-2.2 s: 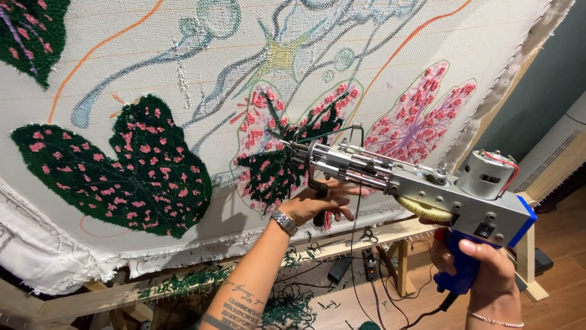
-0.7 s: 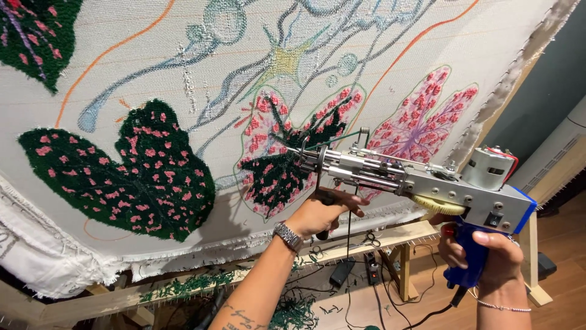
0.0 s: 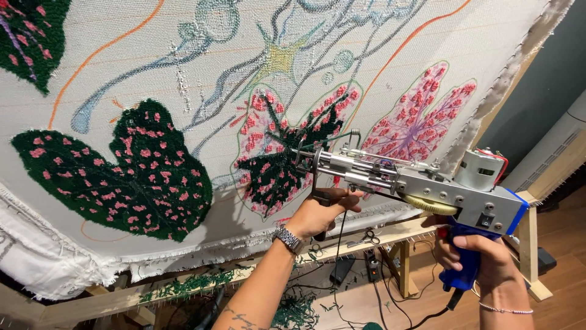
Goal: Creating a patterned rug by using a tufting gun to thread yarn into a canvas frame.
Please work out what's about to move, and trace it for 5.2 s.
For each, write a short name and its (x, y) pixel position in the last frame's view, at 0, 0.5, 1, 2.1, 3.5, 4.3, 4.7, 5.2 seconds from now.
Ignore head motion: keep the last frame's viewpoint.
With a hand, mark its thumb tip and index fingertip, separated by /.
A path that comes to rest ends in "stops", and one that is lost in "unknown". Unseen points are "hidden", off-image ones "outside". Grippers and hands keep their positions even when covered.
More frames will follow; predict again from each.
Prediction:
silver and blue tufting gun: (435, 191) (434, 194) (407, 188) (365, 187) (404, 190) (362, 181) (360, 185) (371, 185)
left hand: (355, 199)/(364, 195) (349, 190)/(352, 191) (334, 185)/(333, 185) (319, 170)/(312, 168) (338, 190)/(342, 195) (322, 168)/(322, 172) (318, 166)/(314, 167) (319, 164)/(318, 162)
right hand: (461, 241)/(435, 227) (451, 246)/(435, 228) (419, 234)/(408, 222) (363, 236)/(365, 229) (414, 240)/(405, 224) (360, 224)/(362, 218) (354, 228)/(352, 217) (365, 228)/(361, 216)

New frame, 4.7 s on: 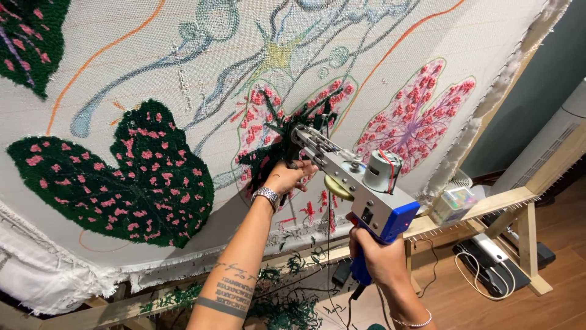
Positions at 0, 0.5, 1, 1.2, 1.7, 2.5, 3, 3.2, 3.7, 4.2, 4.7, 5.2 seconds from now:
silver and blue tufting gun: (360, 185) (371, 185) (392, 185) (417, 190) (439, 197) (411, 190) (375, 185) (363, 188) (371, 187) (376, 184) (430, 191) (437, 193)
left hand: (317, 167)/(312, 168) (318, 165)/(317, 162) (326, 168)/(328, 158) (345, 177)/(353, 177) (359, 190)/(361, 192) (349, 186)/(349, 188) (328, 170)/(330, 173) (321, 168)/(319, 172) (322, 166)/(318, 166) (309, 166)/(317, 159) (354, 179)/(364, 178) (359, 192)/(364, 195)
right hand: (356, 229)/(353, 218) (367, 229)/(362, 217) (392, 233)/(391, 211) (426, 245)/(423, 227) (451, 253)/(439, 235) (421, 240)/(410, 224) (374, 231)/(374, 216) (364, 234)/(364, 226) (368, 236)/(360, 223) (372, 231)/(364, 215) (444, 248)/(434, 232) (456, 250)/(439, 234)

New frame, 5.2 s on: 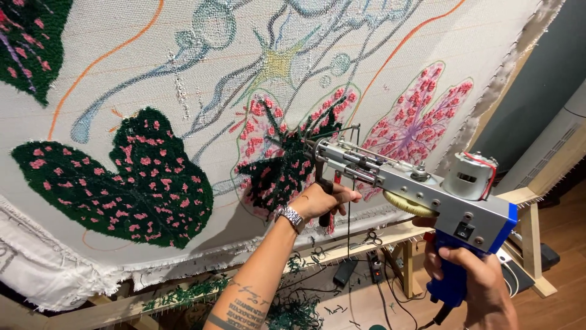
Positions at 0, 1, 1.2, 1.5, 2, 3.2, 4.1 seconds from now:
silver and blue tufting gun: (428, 194) (432, 199) (434, 199) (439, 199) (437, 197) (429, 192) (445, 192)
left hand: (352, 194)/(358, 197) (354, 196)/(362, 197) (353, 197)/(362, 198) (356, 207)/(362, 206) (357, 200)/(367, 196) (351, 195)/(358, 194) (295, 152)/(307, 150)
right hand: (446, 250)/(430, 235) (455, 250)/(434, 233) (455, 249)/(439, 236) (463, 253)/(440, 238) (464, 253)/(442, 231) (457, 248)/(436, 225) (478, 249)/(449, 222)

